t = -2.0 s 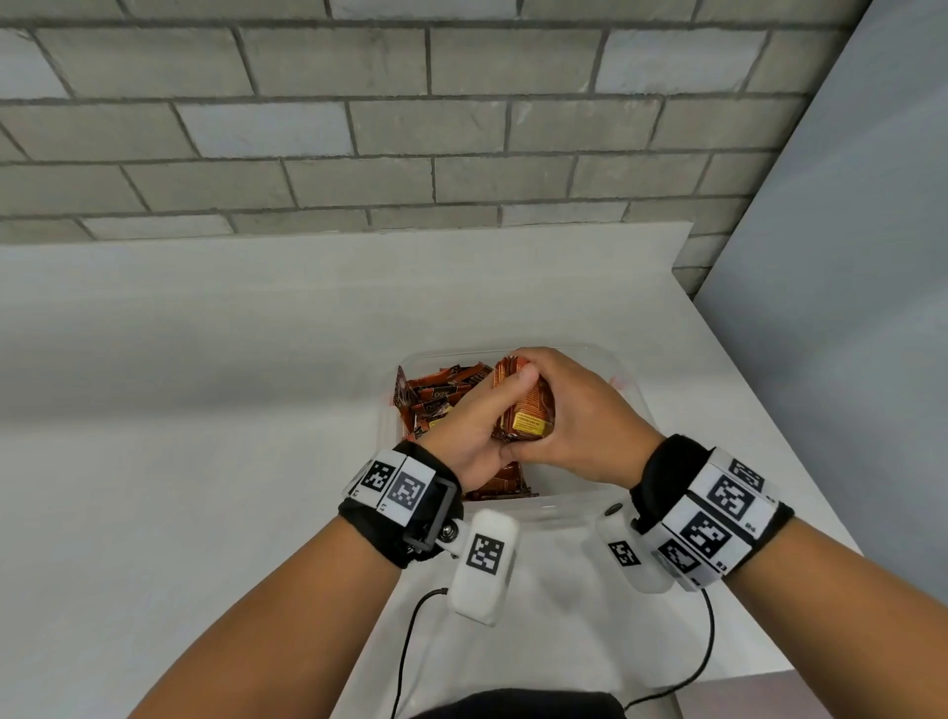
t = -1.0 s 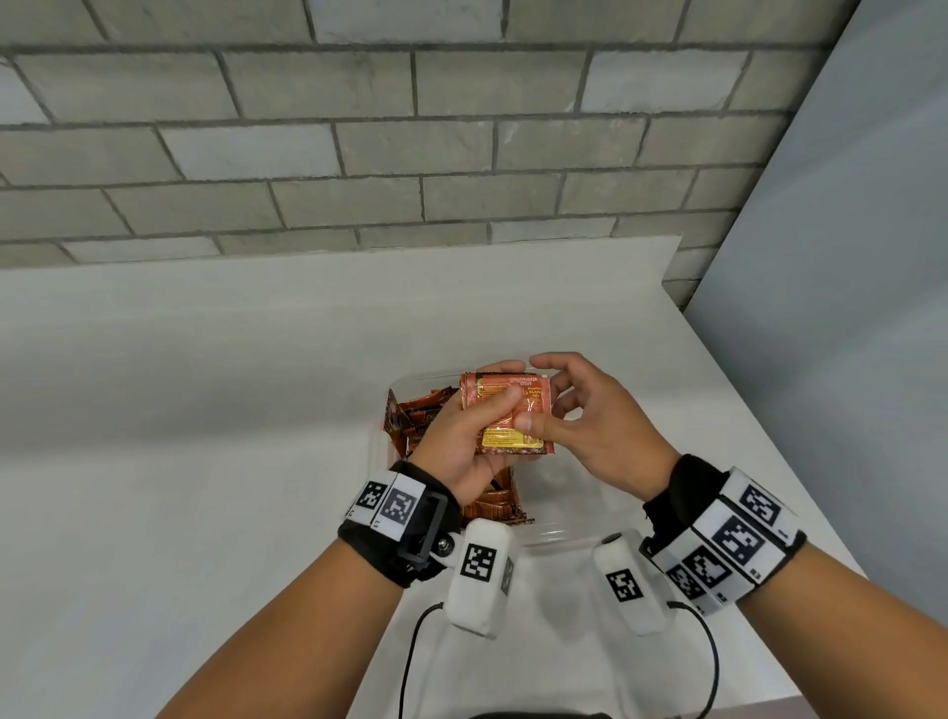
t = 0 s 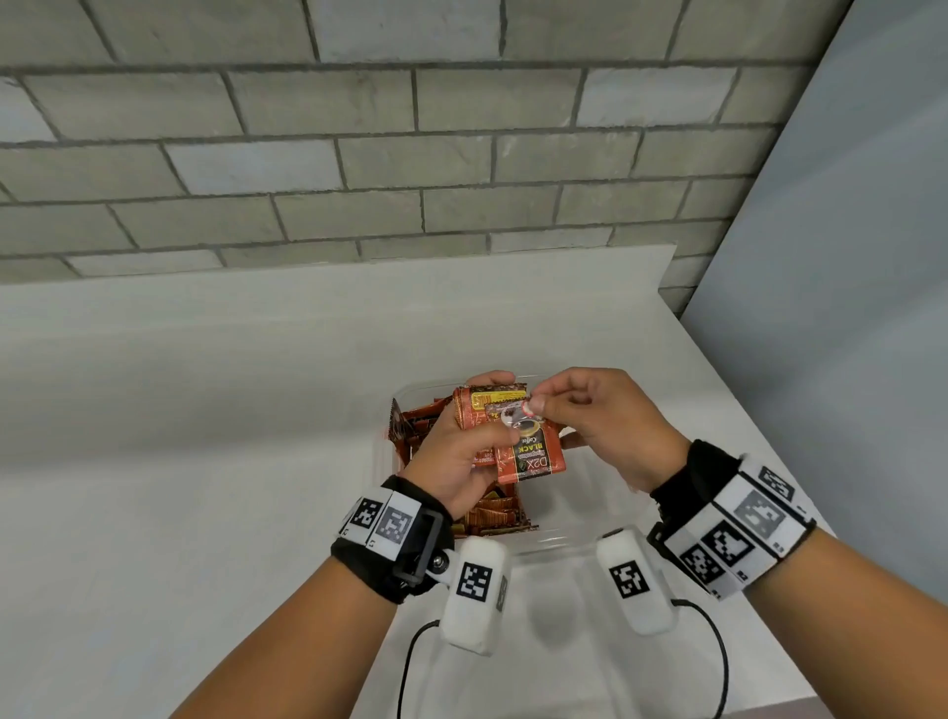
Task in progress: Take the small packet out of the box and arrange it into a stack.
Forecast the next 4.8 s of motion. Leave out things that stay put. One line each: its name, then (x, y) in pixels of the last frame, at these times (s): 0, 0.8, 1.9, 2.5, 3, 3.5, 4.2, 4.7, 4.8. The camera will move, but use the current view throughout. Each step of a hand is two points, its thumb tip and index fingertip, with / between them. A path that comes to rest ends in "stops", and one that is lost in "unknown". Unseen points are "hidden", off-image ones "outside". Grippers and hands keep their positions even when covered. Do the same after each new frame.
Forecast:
bunch of orange coffee packets: (481, 412) (483, 414) (422, 425) (422, 422) (420, 421) (445, 423) (448, 421) (424, 417) (409, 421)
orange coffee packet: (523, 440) (552, 415) (541, 410) (539, 412) (539, 407) (543, 411) (551, 421) (551, 421) hidden
orange coffee packet: hidden hidden hidden hidden hidden (478, 424) (507, 427) (524, 425) (542, 411)
left hand: (524, 438)/(522, 381) (523, 411)/(511, 379) (448, 411)/(440, 383) (450, 407)/(442, 382) (442, 405)/(440, 381) (474, 411)/(482, 394) (486, 425)/(485, 376) (457, 403)/(444, 372) (436, 406)/(427, 377)
right hand: (526, 402)/(530, 399) (561, 406)/(544, 391) (572, 389)/(563, 385) (574, 386)/(573, 388) (567, 378)/(565, 377) (477, 410)/(472, 383) (521, 405)/(510, 371) (545, 403)/(538, 404) (567, 397)/(560, 397)

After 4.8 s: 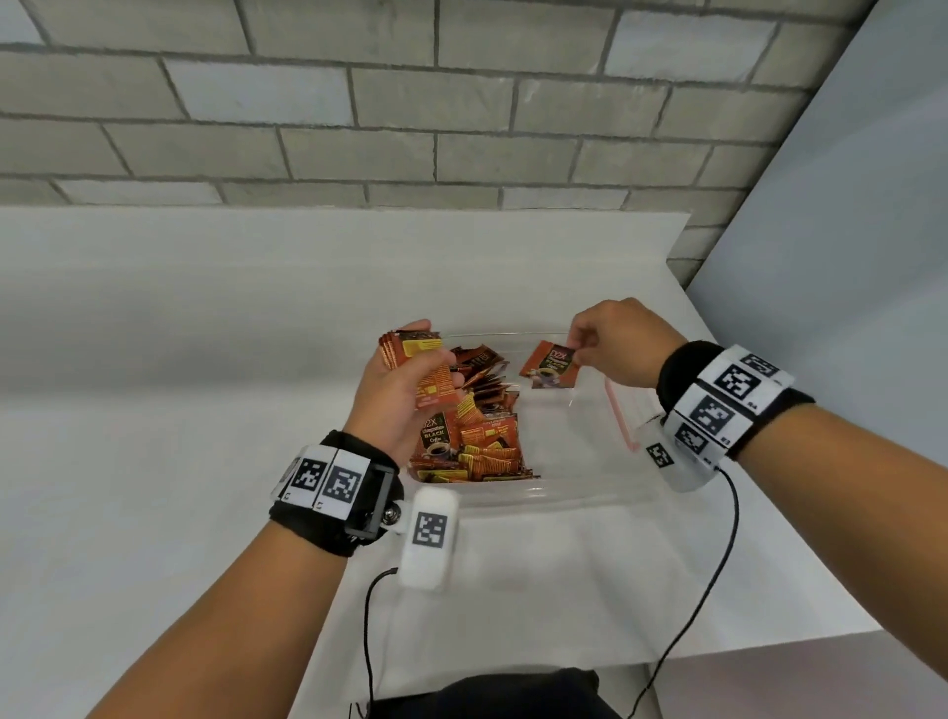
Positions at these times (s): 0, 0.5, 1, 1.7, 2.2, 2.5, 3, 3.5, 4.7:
bunch of orange coffee packets: (419, 365) (397, 375) (403, 368) (404, 365) (407, 366) (407, 367) (456, 365) (458, 349) (418, 360)
orange coffee packet: hidden hidden hidden hidden hidden hidden (507, 370) (517, 351) (553, 374)
left hand: (448, 350)/(439, 322) (421, 355)/(418, 329) (425, 348)/(423, 325) (423, 346)/(423, 323) (428, 348)/(427, 326) (421, 345)/(426, 327) (494, 355)/(504, 340) (498, 357)/(494, 311) (449, 359)/(441, 325)
right hand: (576, 353)/(570, 353) (577, 355)/(575, 355) (572, 366)/(574, 359) (575, 349)/(578, 334) (587, 343)/(583, 333) (571, 335)/(583, 333) (498, 372)/(490, 323) (527, 390)/(511, 339) (569, 370)/(568, 366)

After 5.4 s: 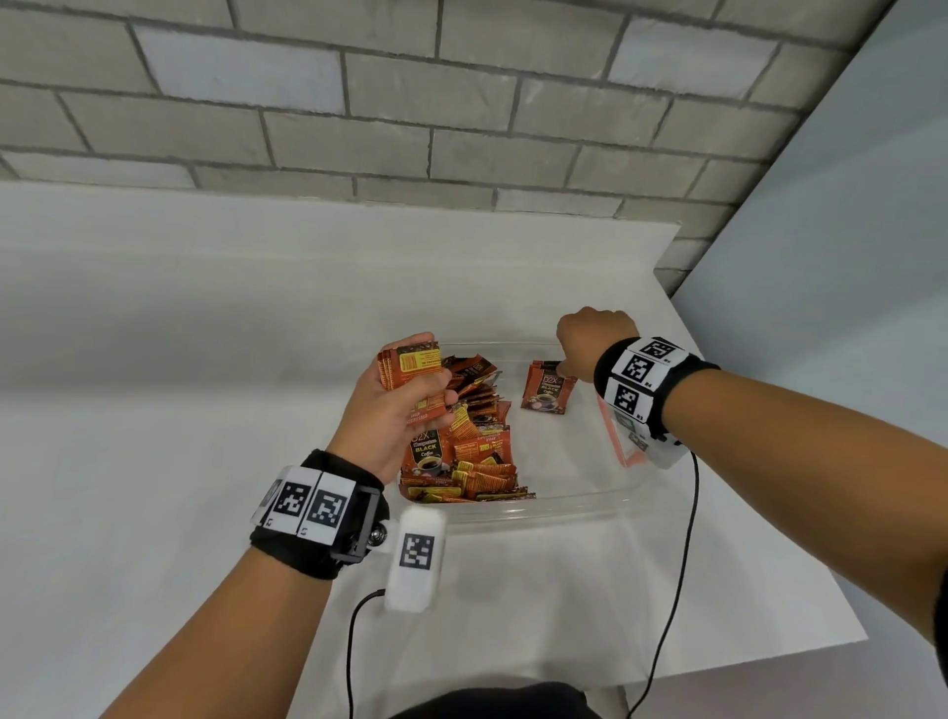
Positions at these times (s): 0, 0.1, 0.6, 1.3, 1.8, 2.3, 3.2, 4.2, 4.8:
bunch of orange coffee packets: (413, 375) (414, 378) (448, 391) (461, 391) (427, 383) (407, 392) (411, 394) (464, 400) (450, 383)
orange coffee packet: (548, 387) (548, 387) (554, 388) (567, 388) hidden hidden hidden hidden hidden
orange coffee packet: hidden hidden (492, 401) (517, 408) (546, 395) (548, 390) (545, 392) hidden hidden
left hand: (446, 373)/(437, 337) (441, 369)/(440, 349) (495, 383)/(500, 370) (502, 402)/(500, 364) (466, 375)/(456, 359) (435, 382)/(432, 366) (438, 383)/(438, 367) (514, 405)/(520, 390) (496, 400)/(501, 371)
right hand: (565, 362)/(581, 351) (561, 362)/(580, 351) (504, 396)/(493, 356) (535, 395)/(526, 355) (566, 375)/(561, 378) (576, 377)/(577, 381) (570, 375)/(573, 374) (517, 408)/(518, 388) (535, 392)/(545, 375)

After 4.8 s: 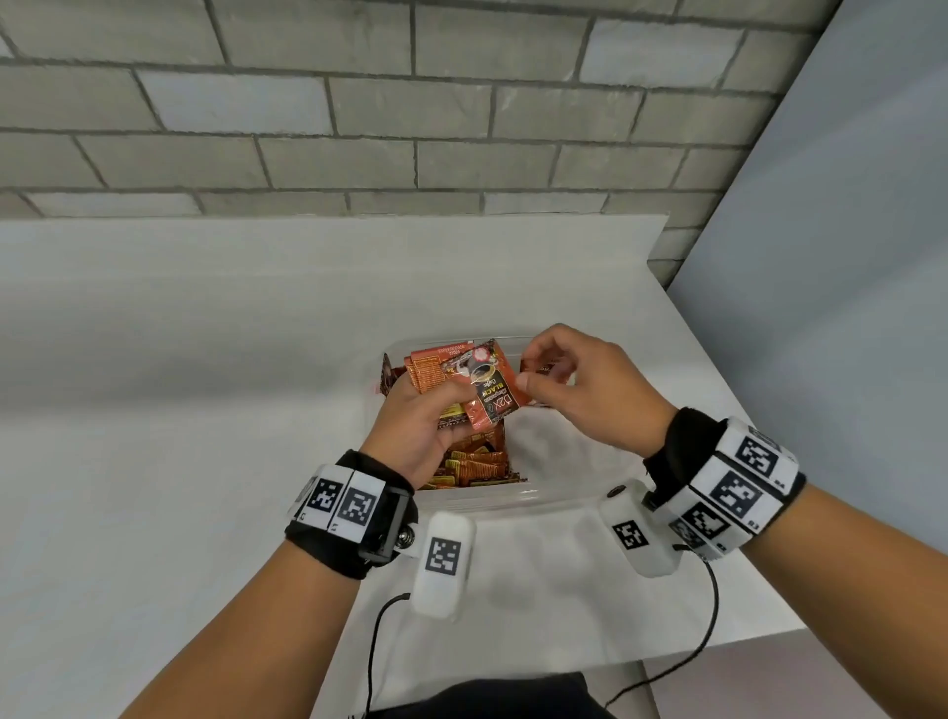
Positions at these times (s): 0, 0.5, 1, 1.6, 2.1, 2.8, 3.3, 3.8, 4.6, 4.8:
bunch of orange coffee packets: (434, 374) (446, 371) (416, 379) (400, 384) (401, 384) (425, 393) (411, 397) stops
orange coffee packet: (487, 384) (504, 387) (559, 385) (538, 383) (538, 384) (536, 431) (532, 432) (531, 431) (539, 385) (536, 387)
left hand: (479, 388)/(481, 360) (487, 393)/(486, 356) (447, 369)/(448, 363) (428, 375)/(430, 370) (428, 375)/(429, 369) (430, 379)/(444, 371) (412, 384)/(424, 371) stops
right hand: (515, 377)/(524, 361) (515, 359)/(500, 332) (568, 373)/(565, 373) (562, 372)/(562, 377) (561, 367)/(560, 372) (558, 394)/(561, 392) (530, 450)/(537, 414) (524, 450)/(524, 411) (559, 369)/(565, 372) (556, 363)/(557, 370)

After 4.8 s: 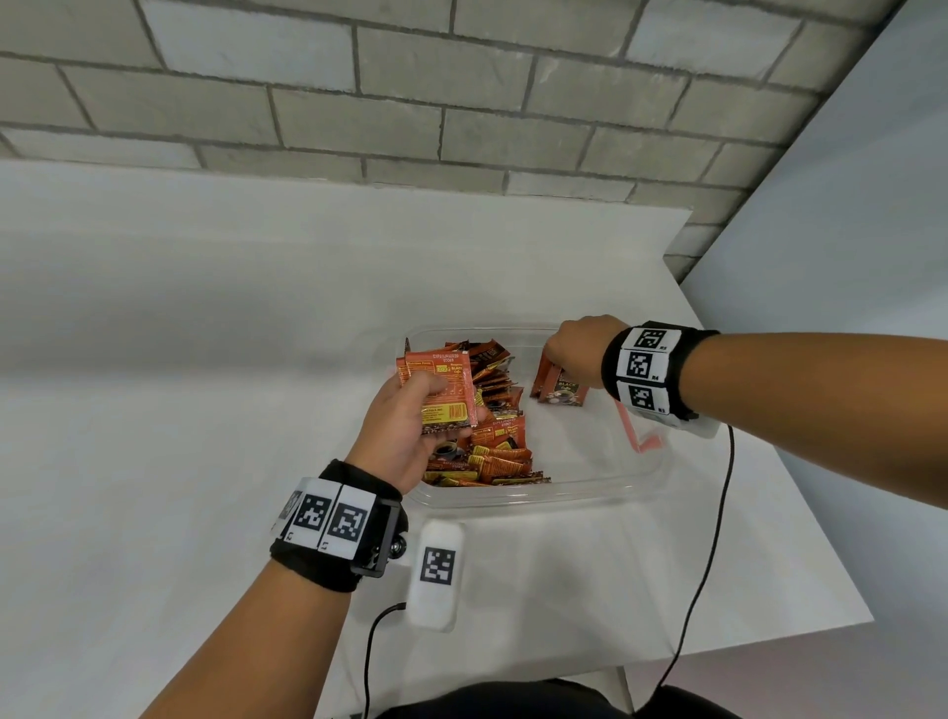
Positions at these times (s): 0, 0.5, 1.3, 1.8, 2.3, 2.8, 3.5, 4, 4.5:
bunch of orange coffee packets: (441, 390) (442, 390) (478, 374) (474, 370) (482, 373) (447, 383) (437, 379) (449, 383) (557, 332)
orange coffee packet: hidden hidden (526, 391) (533, 386) (543, 395) (566, 367) (561, 381) (564, 383) (588, 395)
left hand: (443, 377)/(451, 364) (444, 376)/(453, 363) (536, 372)/(534, 363) (526, 386)/(529, 359) (527, 391)/(533, 364) (485, 377)/(478, 357) (468, 369)/(469, 351) (470, 371)/(476, 362) (557, 324)/(557, 321)
right hand: (581, 359)/(581, 366) (573, 361)/(567, 356) (529, 382)/(524, 357) (554, 411)/(556, 381) (561, 376)/(534, 348) (594, 358)/(586, 357) (587, 365)/(587, 369) (583, 366)/(583, 360) (566, 330)/(567, 324)

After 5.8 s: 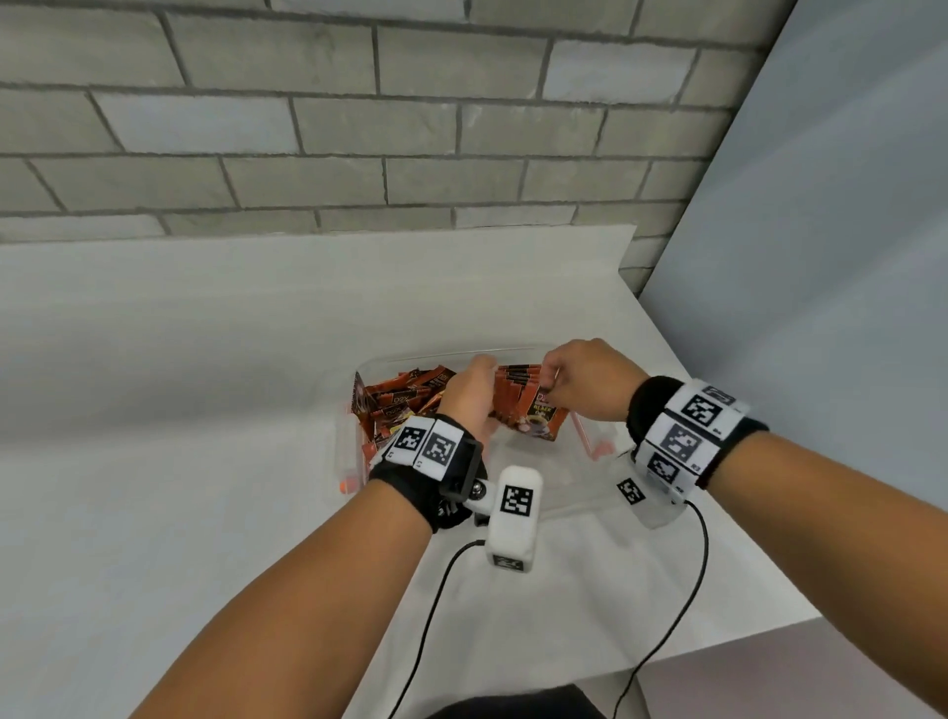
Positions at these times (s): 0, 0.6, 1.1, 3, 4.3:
bunch of orange coffee packets: (530, 403) (518, 401) (522, 404) (518, 389) (513, 393)
left hand: (496, 365)/(506, 379) (488, 349)/(495, 372) (492, 353)/(510, 382) (484, 343)/(499, 382) (486, 349)/(518, 378)
right hand: (549, 393)/(541, 391) (535, 392)/(530, 394) (539, 360)/(533, 348) (523, 417)/(521, 417) (530, 407)/(527, 407)

